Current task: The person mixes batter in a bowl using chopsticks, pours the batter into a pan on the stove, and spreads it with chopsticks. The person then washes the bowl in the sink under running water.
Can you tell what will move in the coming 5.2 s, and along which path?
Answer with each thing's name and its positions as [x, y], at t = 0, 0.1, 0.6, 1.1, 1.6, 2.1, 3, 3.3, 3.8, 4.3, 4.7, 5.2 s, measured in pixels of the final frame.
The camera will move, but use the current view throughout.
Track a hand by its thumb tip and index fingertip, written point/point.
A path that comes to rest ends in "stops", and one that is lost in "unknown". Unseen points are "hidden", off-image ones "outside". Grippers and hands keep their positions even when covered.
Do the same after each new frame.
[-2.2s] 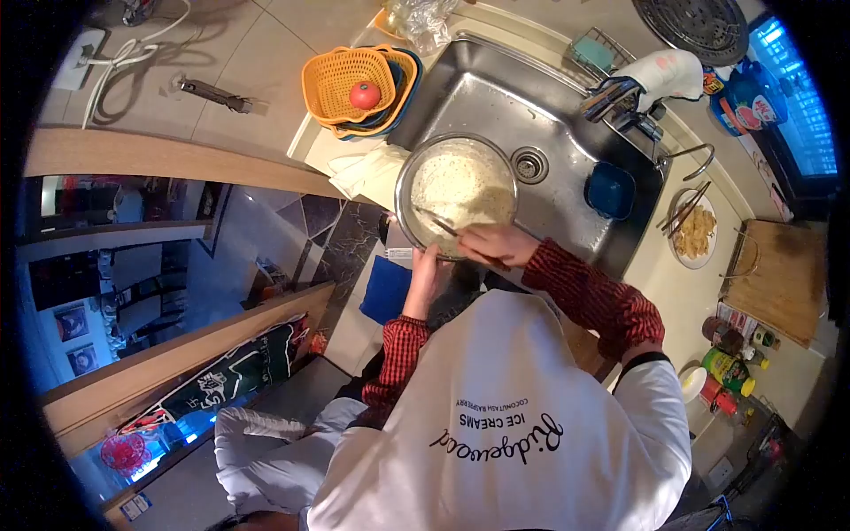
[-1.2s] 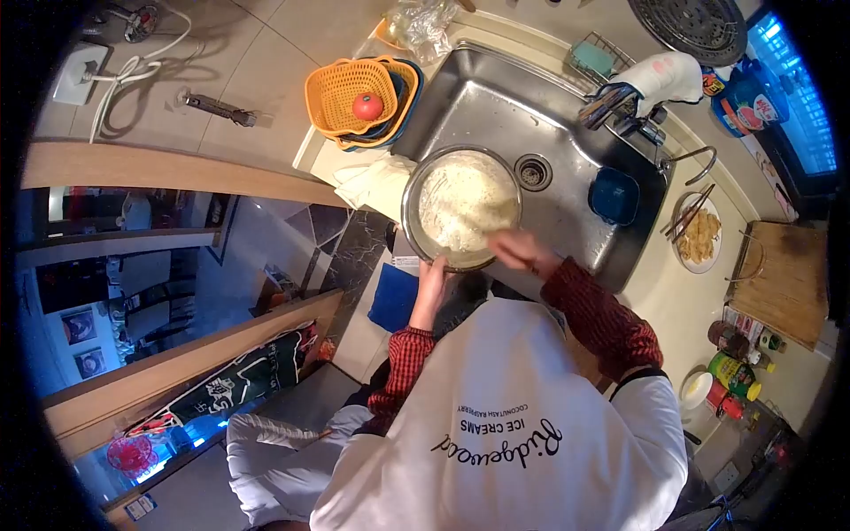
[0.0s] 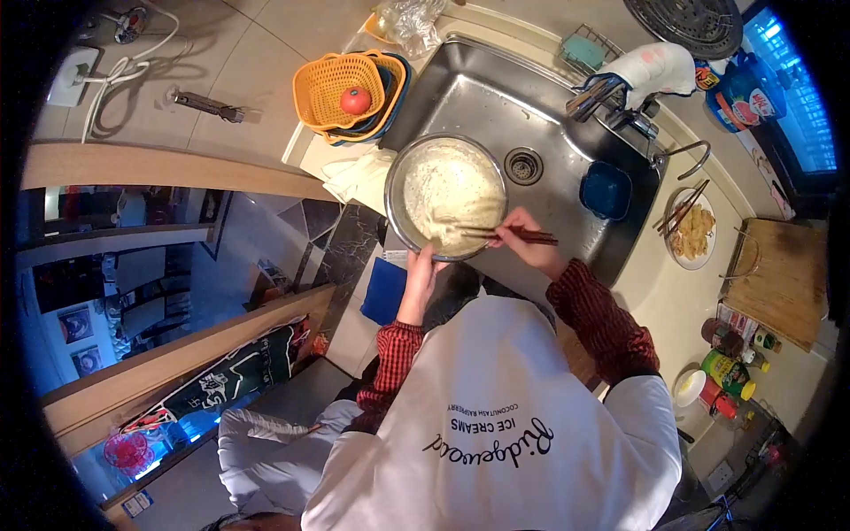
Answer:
pair of dark red-brown chopsticks: [502, 234] [510, 231] [521, 189] [516, 223] [515, 232] [508, 240] [525, 232] [513, 194] [523, 177] [535, 185] [531, 200] [525, 187]
right hand: [500, 231]/[500, 234] [508, 230]/[509, 232] [520, 197]/[521, 195] [519, 233]/[521, 233] [518, 235]/[515, 233] [507, 240]/[504, 241] [529, 226]/[525, 232] [517, 184]/[512, 191] [528, 170]/[528, 177] [535, 181]/[534, 190] [531, 193]/[529, 197] [524, 187]/[524, 191]

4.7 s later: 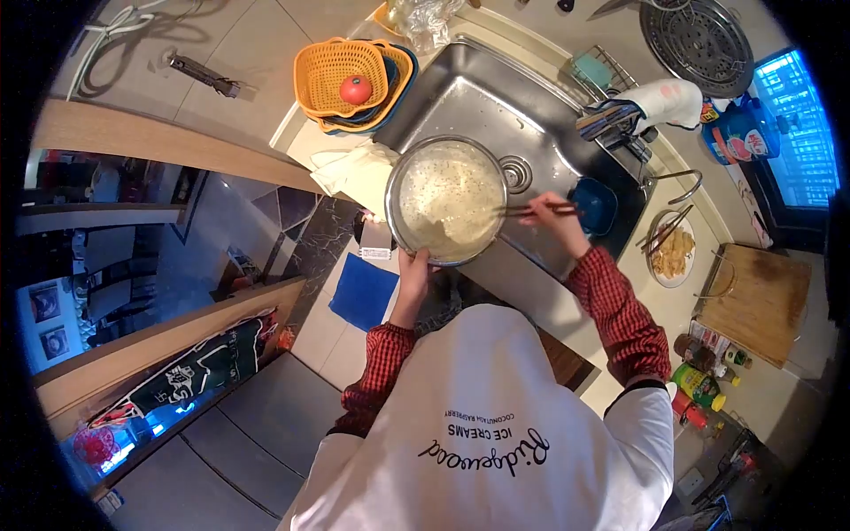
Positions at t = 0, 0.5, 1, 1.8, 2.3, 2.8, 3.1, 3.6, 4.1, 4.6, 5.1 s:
pair of dark red-brown chopsticks: [529, 210] [525, 197] [533, 202] [526, 222] [535, 208] [539, 195] [527, 232] [492, 247] [516, 198] [524, 262] [527, 244]
right hand: [530, 203]/[526, 207] [524, 197]/[524, 201] [532, 197]/[529, 202] [525, 216]/[526, 220] [530, 208]/[527, 210] [539, 188]/[536, 196] [526, 228]/[524, 231] [499, 240]/[494, 247] [527, 192]/[527, 196] [521, 264]/[517, 258] [528, 243]/[525, 241]

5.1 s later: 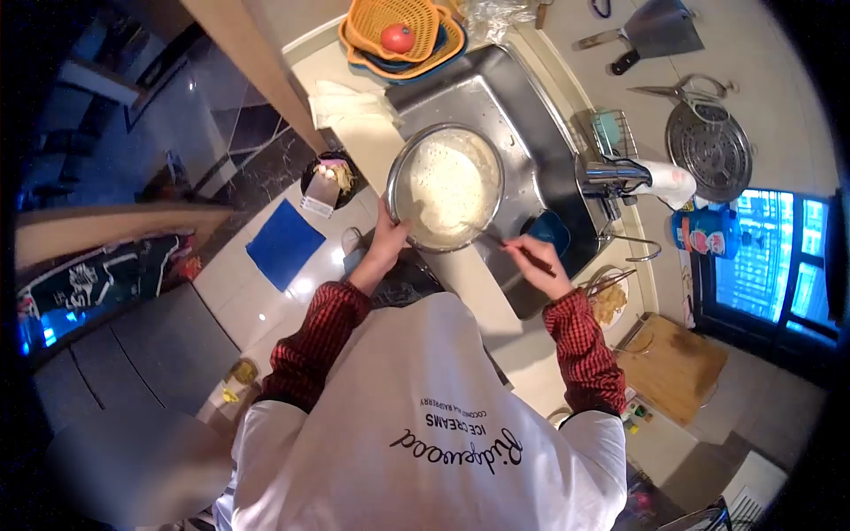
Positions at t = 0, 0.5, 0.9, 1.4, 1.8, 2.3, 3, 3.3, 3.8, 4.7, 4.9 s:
stainless steel mixing bowl: [446, 187] [500, 229] [501, 324] [489, 433] [484, 445] [495, 442] [512, 441] [520, 436] [524, 444] [495, 457] [497, 452]
pair of dark red-brown chopsticks: [510, 247] [536, 284] [503, 363] [471, 465] [465, 494] [479, 485] [493, 482] [504, 475] [500, 470] [514, 487] [503, 482]
left hand: [412, 220]/[396, 191] [444, 231]/[449, 237] [459, 292]/[457, 298] [473, 408]/[473, 413] [477, 426]/[475, 425] [490, 422]/[486, 423] [509, 419]/[504, 421] [514, 414]/[512, 413] [517, 426]/[522, 418] [495, 431]/[489, 431] [491, 431]/[483, 431]
right hand: [512, 247]/[508, 244] [530, 282]/[534, 279] [496, 362]/[502, 362] [470, 462]/[470, 466] [465, 493]/[467, 495] [476, 482]/[481, 483] [491, 479]/[494, 479] [500, 476]/[499, 476] [502, 469]/[502, 469] [507, 487]/[509, 485] [498, 483]/[501, 481]

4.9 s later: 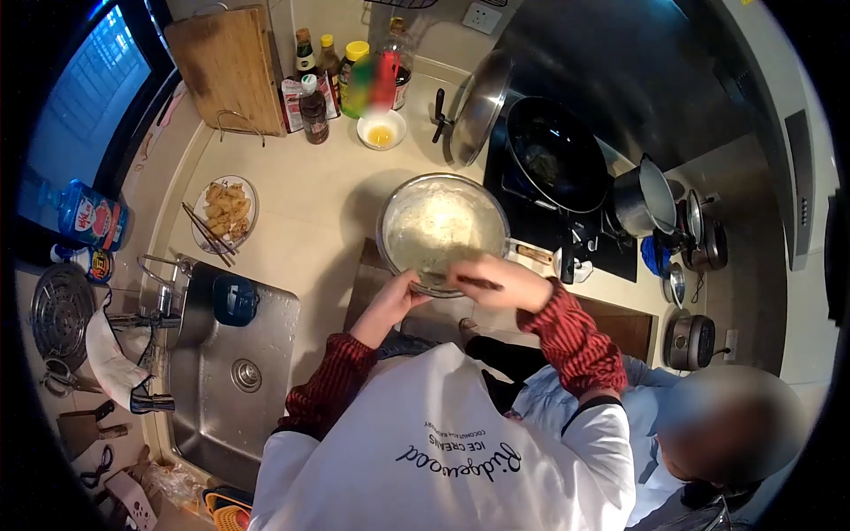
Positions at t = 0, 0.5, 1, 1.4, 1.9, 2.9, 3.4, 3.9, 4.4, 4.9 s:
stainless steel mixing bowl: [442, 235] [453, 243] [451, 234] [458, 238] [469, 249] [467, 282] [454, 266] [462, 259] [452, 249] [474, 224]
pair of dark red-brown chopsticks: [461, 279] [501, 237] [490, 290] [480, 284] [543, 256] [511, 284] [527, 297] [492, 307] [526, 279] [556, 281]
left hand: [417, 277]/[427, 271] [420, 280]/[422, 262] [425, 278]/[431, 268] [426, 282]/[431, 270] [430, 285]/[438, 277] [432, 316]/[438, 302] [420, 304]/[424, 287] [426, 300]/[437, 291] [416, 292]/[422, 276] [416, 241]/[419, 234]
right hand: [464, 289]/[460, 282] [506, 249]/[505, 248] [493, 299]/[491, 293] [484, 291]/[480, 284] [541, 263]/[535, 251] [511, 292]/[508, 284] [526, 303]/[523, 298] [492, 316]/[488, 311] [525, 285]/[521, 278] [559, 288]/[559, 281]

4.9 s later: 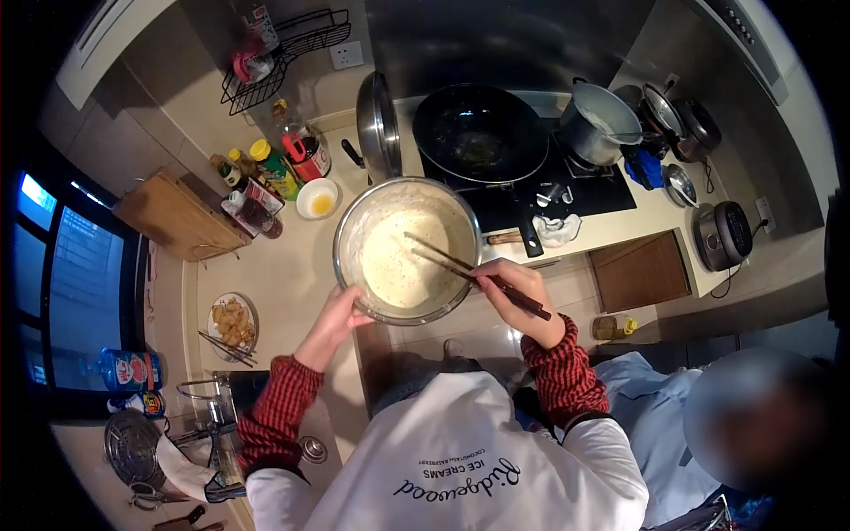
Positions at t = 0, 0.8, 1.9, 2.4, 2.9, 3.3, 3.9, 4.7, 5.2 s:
stainless steel mixing bowl: [408, 250] [450, 113] [457, 95] [455, 100] [459, 102] [467, 98] [473, 97] [494, 100] [502, 97]
pair of dark red-brown chopsticks: [478, 275] [554, 142] [595, 174] [580, 144] [551, 129] [541, 123] [539, 123] [532, 122] [534, 117]
left hand: [359, 291]/[366, 282] [398, 129]/[401, 139] [430, 86]/[415, 89] [432, 90]/[417, 93] [438, 93]/[422, 88] [443, 88]/[435, 81] [449, 87]/[442, 71] [465, 90]/[469, 65] [470, 81]/[480, 59]
right hand: [485, 280]/[481, 274] [568, 136]/[551, 135] [615, 179]/[598, 171] [596, 149]/[586, 145] [552, 120]/[548, 126] [543, 115]/[538, 121] [540, 115]/[535, 120] [532, 118]/[529, 119] [532, 114]/[530, 114]

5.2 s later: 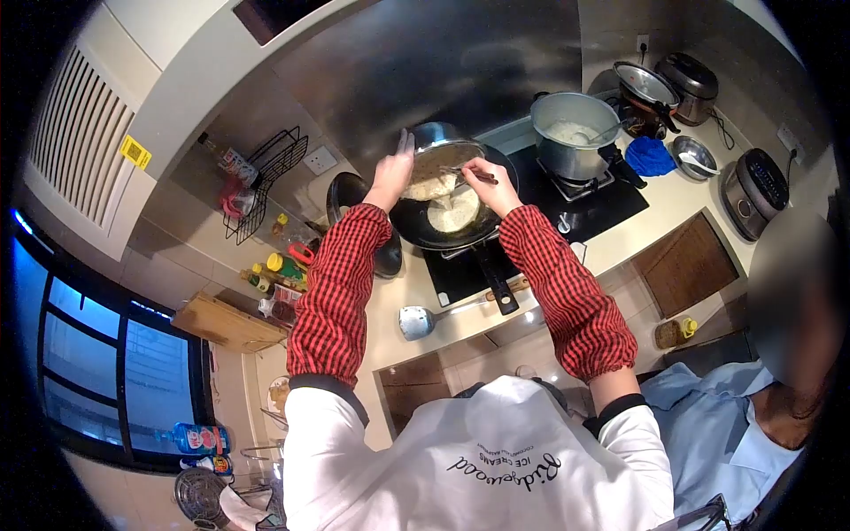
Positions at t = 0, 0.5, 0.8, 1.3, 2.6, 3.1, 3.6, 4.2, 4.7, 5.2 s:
stainless steel mixing bowl: [441, 162] [438, 156] [429, 157] [423, 156] [417, 141] [421, 141] [431, 151] stops
pair of dark red-brown chopsticks: [470, 173] [467, 174] [467, 171] [443, 165] [437, 188] [448, 195] [460, 163] [432, 194] [474, 186] [471, 193]
left hand: [404, 160]/[406, 135] [401, 159]/[412, 126] [393, 160]/[398, 126] [384, 162]/[380, 130] [379, 142]/[375, 112] [381, 137]/[386, 109] [389, 144]/[396, 121] [385, 157]/[378, 130] [390, 166]/[390, 150] [387, 163]/[388, 150]
right hand: [466, 171]/[465, 171] [462, 171]/[464, 169] [462, 169]/[463, 165] [441, 167]/[442, 165] [445, 215]/[439, 198] [451, 206]/[450, 195] [461, 168]/[464, 166] [432, 200]/[435, 199] [472, 187]/[473, 182] [474, 195]/[473, 189]

